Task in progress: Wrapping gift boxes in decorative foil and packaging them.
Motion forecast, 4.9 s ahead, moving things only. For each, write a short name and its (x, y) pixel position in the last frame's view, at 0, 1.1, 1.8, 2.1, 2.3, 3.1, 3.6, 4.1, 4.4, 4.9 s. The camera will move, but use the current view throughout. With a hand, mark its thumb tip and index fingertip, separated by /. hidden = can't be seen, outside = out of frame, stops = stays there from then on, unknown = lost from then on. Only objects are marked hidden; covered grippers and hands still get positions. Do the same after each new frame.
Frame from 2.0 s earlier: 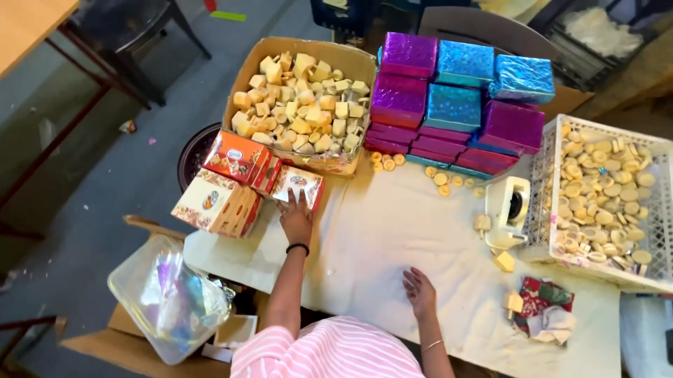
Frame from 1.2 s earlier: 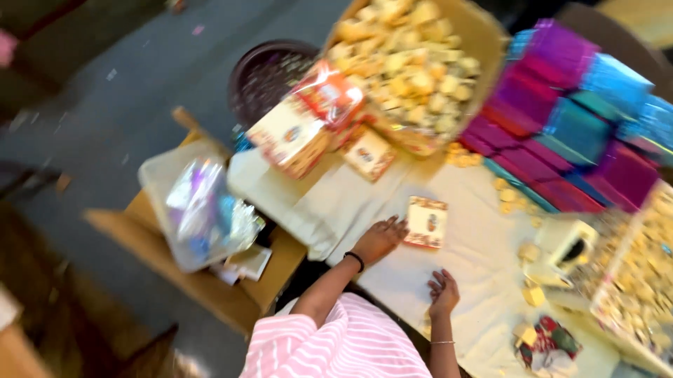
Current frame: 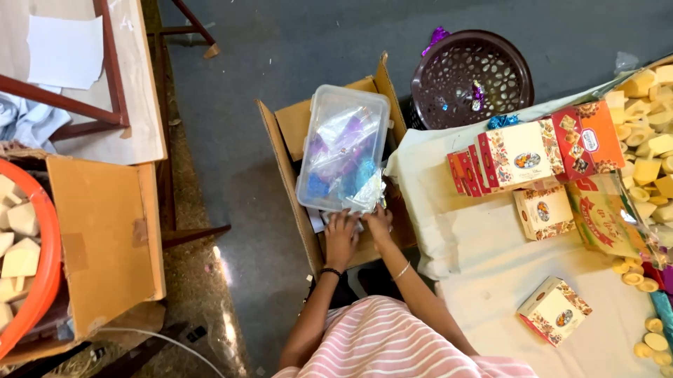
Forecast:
blue and silver foil sheet: hidden (333, 171) (329, 179) (315, 185) (289, 180) (220, 177) (344, 220) (251, 213) (270, 192) (273, 187)
clear plastic container with hinged lid: (343, 150) (329, 147) (338, 145) (338, 145) (338, 145) (338, 145) (338, 145) (338, 145) (336, 135) (326, 139)
crumpled blue foil piece: hidden (352, 176) (352, 176) (339, 185) (326, 190) (276, 176) (364, 144) (357, 138) (354, 122) (354, 122)
crumpled silver foil piece: (367, 193) (367, 193) (363, 203) (364, 207) (367, 202) (366, 187) (352, 196) (338, 205) stops
left hand: (356, 233)/(359, 217) (269, 210)/(263, 205) (315, 187)/(312, 182) (288, 184)/(291, 184) (255, 182)/(259, 181) (198, 192)/(207, 171) (325, 210)/(336, 205) (223, 212)/(210, 203) (245, 193)/(244, 177) (244, 185)/(259, 185)
right hand: (363, 216)/(375, 202) (373, 226)/(370, 218) (388, 234)/(383, 225) (391, 229)/(387, 220) (396, 221)/(393, 215) (396, 213)/(388, 204) (379, 173)/(365, 170) (379, 175)/(377, 161) (360, 206)/(375, 182) (395, 268)/(391, 259)

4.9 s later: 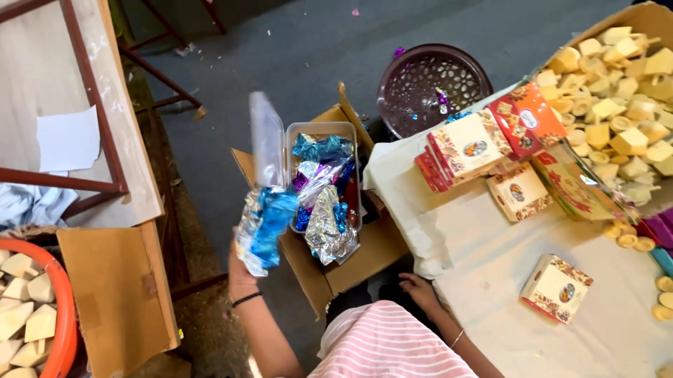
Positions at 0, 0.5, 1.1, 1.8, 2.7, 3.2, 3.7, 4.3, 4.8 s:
blue and silver foil sheet: (264, 227) (473, 260) outside outside outside outside outside outside outside
left hand: (240, 230)/(254, 227) (438, 248)/(450, 247) outside/(633, 372) outside outside outside (664, 365)/(661, 359) outside outside
right hand: (404, 283)/(399, 275) (502, 277)/(488, 249) outside outside outside outside outside outside outside

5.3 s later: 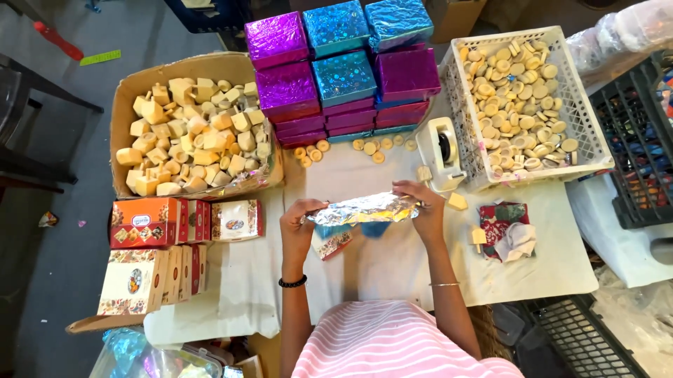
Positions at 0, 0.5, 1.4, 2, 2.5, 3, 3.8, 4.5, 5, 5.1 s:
cream floral gift box: (332, 239) (332, 239) (332, 239) (332, 239) hidden hidden (325, 227) (282, 263) stops
blue and silver foil sheet: (363, 212) (328, 235) (347, 216) (367, 208) (342, 197) (359, 240) (395, 219) (352, 222) stops
left hand: (314, 221)/(323, 205) (306, 223)/(303, 209) (340, 252)/(346, 238) (353, 244)/(364, 209) (346, 259)/(356, 227) (330, 241)/(326, 227) (354, 223)/(326, 202) (364, 239)/(360, 214) (359, 233)/(348, 206) (337, 220)/(328, 201)
right hand: (401, 198)/(397, 188) (393, 246)/(387, 239) (401, 231)/(384, 207) (384, 225)/(386, 216) (410, 219)/(412, 212) (413, 249)/(411, 242) (437, 238)/(438, 237) (390, 206)/(380, 187) (354, 223)/(356, 201) (370, 216)/(376, 194)

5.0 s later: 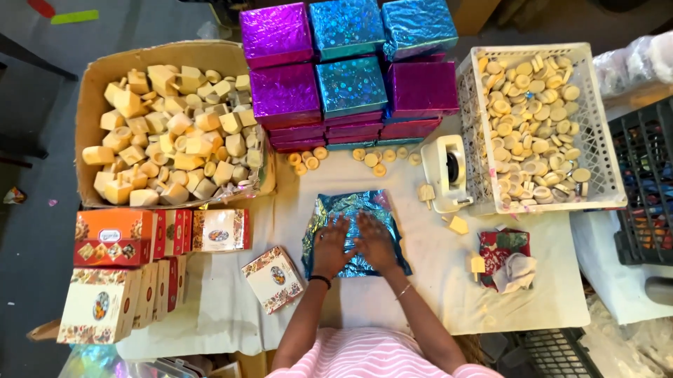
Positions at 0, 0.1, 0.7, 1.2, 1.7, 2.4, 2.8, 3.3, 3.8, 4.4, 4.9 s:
blue and silver foil sheet: (354, 233) (355, 232) (362, 229) (365, 231) stops
left hand: (357, 247)/(347, 218) (335, 233)/(326, 212) (347, 222)/(337, 200) (350, 228)/(345, 209) (345, 235)/(340, 221) (348, 263)/(349, 266) (334, 256)/(337, 264) (324, 245)/(299, 236) (312, 250)/(304, 246) (330, 249)/(295, 222) (339, 246)/(323, 249)
right hand: (354, 238)/(357, 214) (371, 231)/(378, 208) (353, 219)/(355, 196) (361, 224)/(371, 203) (398, 229)/(410, 211) (342, 235)/(339, 214) stops

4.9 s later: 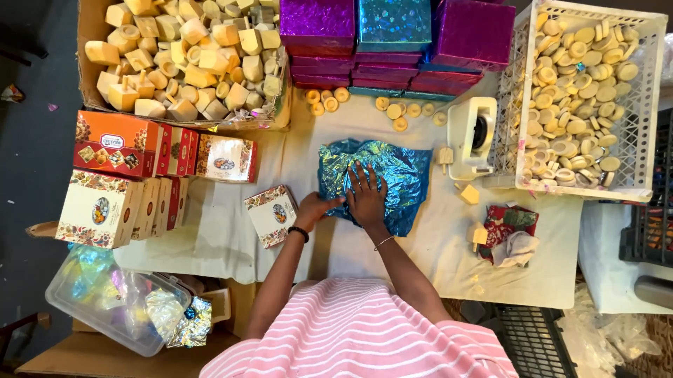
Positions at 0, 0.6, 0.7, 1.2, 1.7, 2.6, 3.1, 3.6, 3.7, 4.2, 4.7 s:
cream floral gift box: (272, 215) (272, 215) (272, 215) (272, 215) (272, 215) (272, 215) (272, 215) (272, 215) (272, 215) (272, 215) (279, 201)
blue and silver foil sheet: (374, 186) (381, 185) (382, 185) (377, 178) (379, 200) (360, 185) (359, 177) stops
left hand: (341, 199)/(324, 200) (340, 210)/(330, 212) (340, 210)/(330, 213) (325, 175)/(325, 173) (373, 260)/(376, 256) (373, 208)/(378, 185) (376, 239)/(385, 217) (374, 238)/(386, 220) (373, 240)/(387, 221) (353, 188)/(355, 169) (312, 213)/(270, 191)
right hand: (347, 189)/(349, 167) (348, 188)/(351, 167) (347, 189)/(350, 167) (364, 181)/(368, 163) (420, 204)/(393, 196) (397, 222)/(408, 200) (346, 200)/(338, 189) (341, 207)/(314, 196) (339, 175)/(332, 164) (373, 183)/(377, 161) (388, 195)/(398, 172)

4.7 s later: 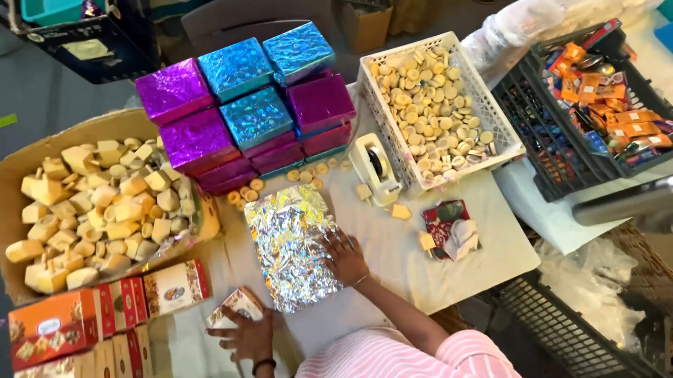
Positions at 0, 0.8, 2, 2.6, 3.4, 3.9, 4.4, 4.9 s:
cream floral gift box: (237, 313) (341, 250) (303, 252) (299, 259) (299, 259) (299, 259) (294, 251) (301, 250)
blue and silver foil sheet: (297, 248) (297, 248) (297, 248) (296, 266) (285, 256) (289, 248) (284, 245) (293, 244)
left hand: (268, 309)/(220, 307) (352, 287)/(321, 252) (350, 318)/(338, 300) (272, 313)/(263, 310) (260, 301)/(257, 298) (271, 283)/(247, 266) (286, 269)/(277, 244) (282, 257)/(281, 248)
right hand: (325, 260)/(322, 236) (341, 261)/(341, 251) (304, 268)/(287, 257) (342, 291)/(356, 269) (339, 276)/(339, 271) (338, 255)/(340, 258) (305, 266)/(297, 236) (302, 237)/(300, 232)

